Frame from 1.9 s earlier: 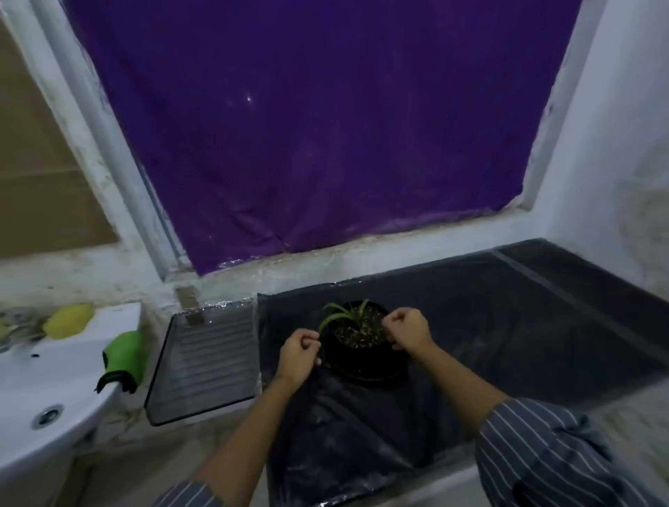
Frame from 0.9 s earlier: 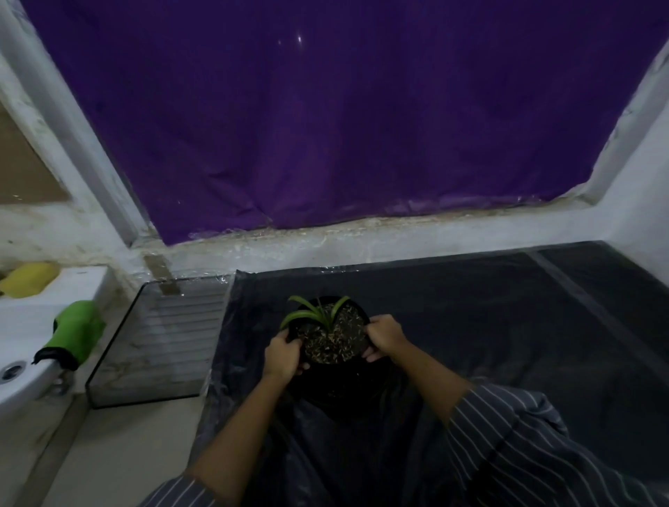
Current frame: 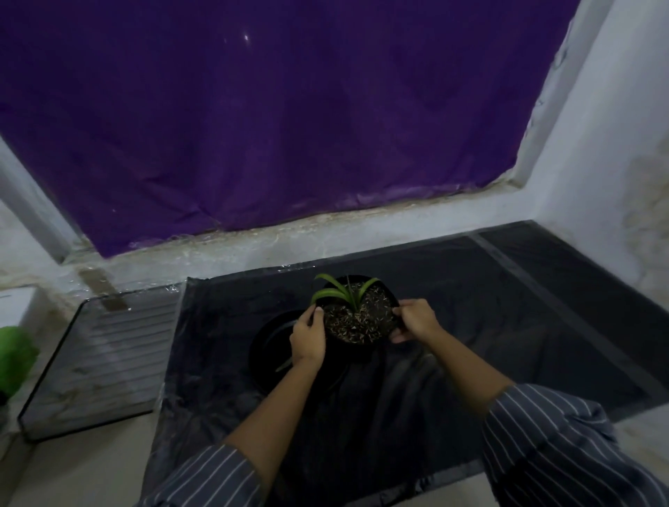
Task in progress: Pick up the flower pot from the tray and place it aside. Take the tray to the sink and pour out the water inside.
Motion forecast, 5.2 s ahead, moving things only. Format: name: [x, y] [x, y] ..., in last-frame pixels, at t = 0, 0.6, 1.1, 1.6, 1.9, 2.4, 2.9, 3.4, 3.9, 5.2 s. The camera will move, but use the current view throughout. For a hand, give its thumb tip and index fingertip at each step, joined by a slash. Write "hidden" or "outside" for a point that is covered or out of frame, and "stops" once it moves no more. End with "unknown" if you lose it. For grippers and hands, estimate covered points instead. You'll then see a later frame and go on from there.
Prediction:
black flower pot with green plant: [355, 316] [401, 330] [405, 333] [405, 333] [405, 333] [405, 333] hidden hidden hidden hidden
round black tray: [291, 353] [291, 353] [291, 353] [291, 353] [285, 358] [165, 379] outside outside outside outside
left hand: [318, 307]/[314, 305] [367, 328]/[360, 317] [350, 336]/[352, 333] [267, 377]/[246, 375] [246, 386]/[235, 378] [122, 426]/[112, 418] outside outside outside outside
right hand: [398, 312]/[388, 312] [439, 332]/[434, 336] [446, 347]/[444, 360] [337, 371]/[350, 367] [326, 376]/[340, 361] [211, 390]/[225, 373] [20, 429]/[51, 403] outside outside outside

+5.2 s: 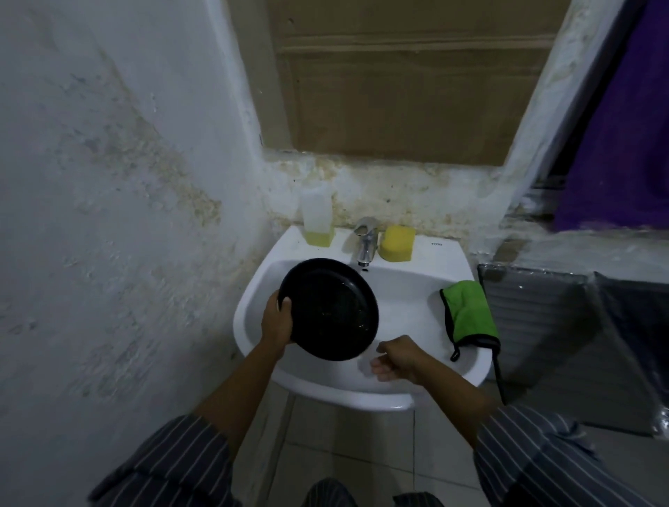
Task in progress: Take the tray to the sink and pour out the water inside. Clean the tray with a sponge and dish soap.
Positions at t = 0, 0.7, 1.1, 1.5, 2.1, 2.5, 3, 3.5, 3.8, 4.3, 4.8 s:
round black tray: [328, 308] [330, 310] [335, 311] [325, 311] [318, 308] [325, 311] [333, 328] [333, 332] stops
yellow sponge: [397, 243] [397, 243] [397, 243] [397, 243] [397, 243] [397, 243] [397, 243] [397, 243] [398, 244] [403, 242] [345, 197]
left hand: [287, 295]/[284, 287] [314, 299]/[307, 283] [313, 304]/[308, 290] [300, 308]/[296, 292] [287, 307]/[281, 294] [283, 315]/[282, 305] [294, 332]/[301, 329] [296, 320]/[294, 325] [312, 286]/[305, 282] [301, 224]/[300, 215] [295, 161]/[300, 165]
right hand: [376, 350]/[376, 357] [387, 343]/[387, 350] [387, 342]/[386, 350] [365, 300]/[362, 288] [354, 292]/[354, 283] [369, 330]/[373, 330] [373, 351]/[374, 351] [409, 266]/[407, 272] [393, 237]/[413, 233] [396, 230]/[416, 233] [341, 179]/[343, 189]

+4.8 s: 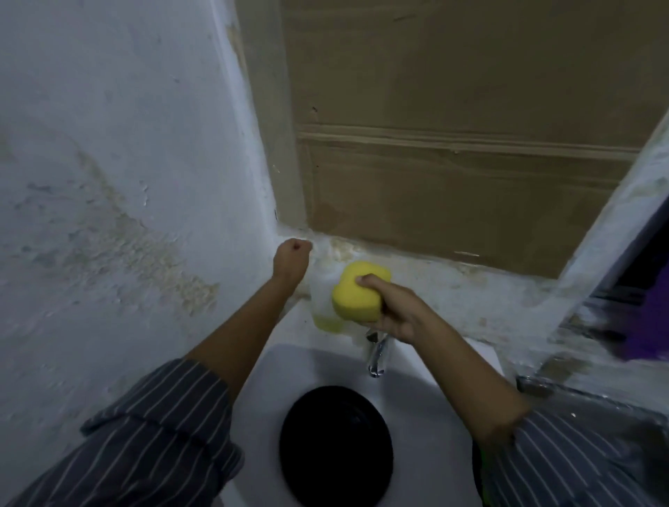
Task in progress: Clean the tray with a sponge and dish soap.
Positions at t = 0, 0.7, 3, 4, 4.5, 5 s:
round black tray: [336, 447] [336, 447] [330, 449] [343, 466] [363, 462] [361, 457]
yellow sponge: [360, 292] [324, 298] [369, 460] [388, 458] [361, 414] [328, 415]
left hand: [307, 244]/[313, 248] [335, 239]/[328, 262] [289, 420]/[285, 422] [286, 438]/[292, 439] [305, 424]/[317, 426] [303, 411]/[314, 422]
right hand: [354, 280]/[357, 285] [333, 276]/[324, 289] [354, 447]/[367, 438] [365, 442]/[386, 435] [369, 423]/[371, 397] [330, 427]/[331, 402]

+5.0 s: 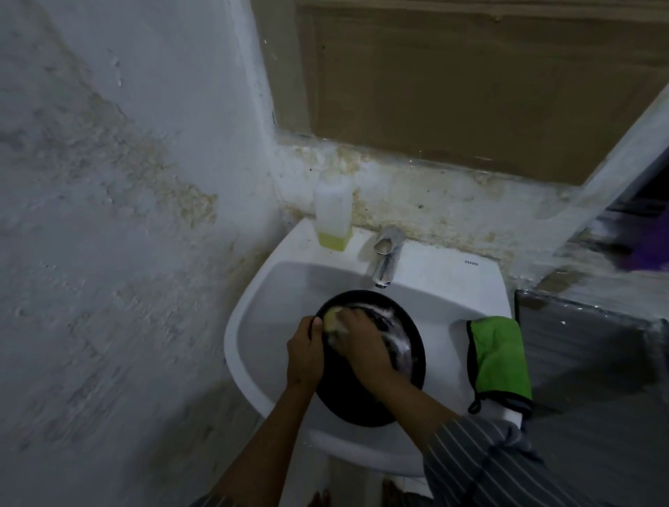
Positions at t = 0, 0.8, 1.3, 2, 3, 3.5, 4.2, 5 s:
round black tray: [367, 358] [361, 342] [364, 337] [356, 351] [349, 358] [345, 346] [330, 330] [321, 324]
yellow sponge: [336, 323] [330, 332] [332, 348] [378, 339] [364, 315] [345, 293] [351, 319] [290, 359]
left hand: [312, 319]/[323, 329] [309, 308]/[318, 321] [316, 297]/[323, 309] [311, 304]/[314, 325] [301, 301]/[306, 330] [291, 287]/[315, 308] [275, 303]/[280, 330] [259, 307]/[274, 319]
right hand: [338, 333]/[338, 312] [333, 347]/[325, 334] [335, 356]/[329, 337] [384, 341]/[386, 322] [367, 309]/[374, 308] [351, 291]/[357, 286] [355, 326]/[349, 310] [294, 365]/[288, 349]

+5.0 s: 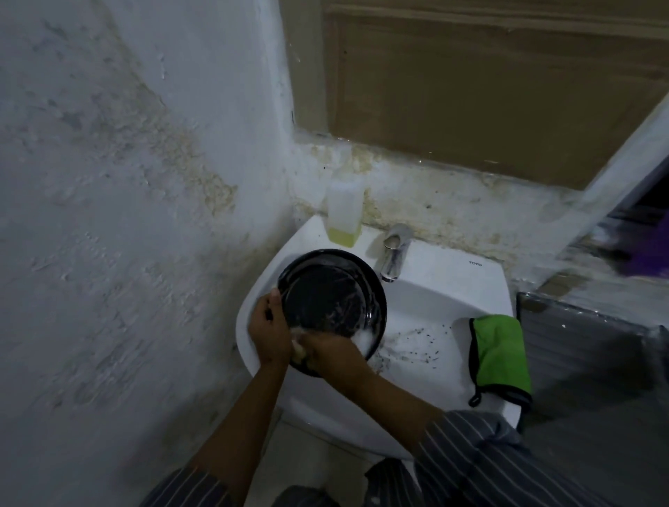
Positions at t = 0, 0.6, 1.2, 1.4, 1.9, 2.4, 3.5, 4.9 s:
round black tray: [330, 313] [341, 318] [346, 313] [333, 323] [336, 318] [323, 327] [349, 337] [344, 340]
yellow sponge: [299, 346] [342, 338] [310, 306] [357, 340] [290, 295] [352, 317] [399, 348] [330, 313]
left hand: [272, 294]/[286, 306] [294, 285]/[301, 312] [291, 280]/[301, 307] [286, 281]/[288, 310] [276, 276]/[288, 292] [278, 283]/[275, 313] [319, 300]/[311, 307] [316, 295]/[336, 309]
right hand: [303, 351]/[298, 337] [343, 336]/[347, 328] [304, 308]/[310, 290] [359, 334]/[364, 318] [300, 309]/[297, 296] [361, 325]/[360, 313] [389, 364]/[383, 346] [334, 320]/[334, 309]

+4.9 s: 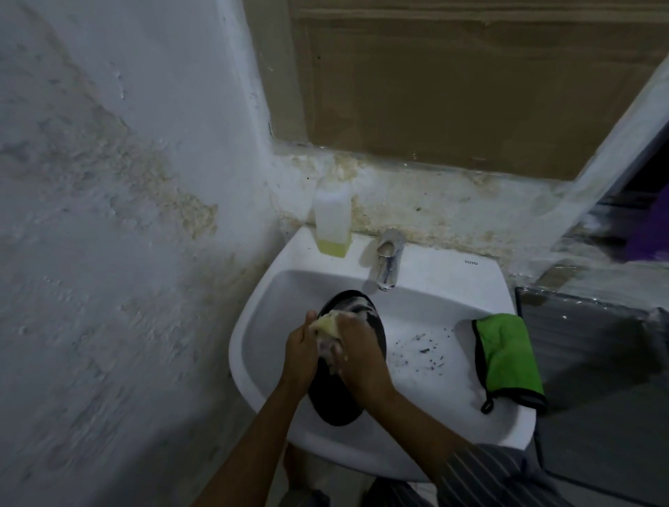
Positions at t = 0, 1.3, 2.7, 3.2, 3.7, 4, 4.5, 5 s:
round black tray: [345, 358] [335, 347] [362, 368] [358, 362] [354, 363] [355, 356] [355, 358] [371, 362]
yellow sponge: [327, 330] [364, 353] [421, 329] [374, 313] [382, 306] [353, 311] [421, 342] [414, 298]
left hand: [311, 313]/[334, 326] [298, 325]/[298, 326] [298, 319]/[319, 331] [333, 309]/[341, 338] [314, 322]/[320, 351] [312, 316]/[324, 342] [292, 345]/[311, 348] [368, 300]/[351, 324]
right hand: [333, 337]/[331, 325] [363, 358]/[364, 339] [412, 315]/[412, 319] [368, 312]/[369, 311] [379, 305]/[379, 300] [342, 309]/[352, 293] [419, 321]/[412, 326] [403, 292]/[406, 310]

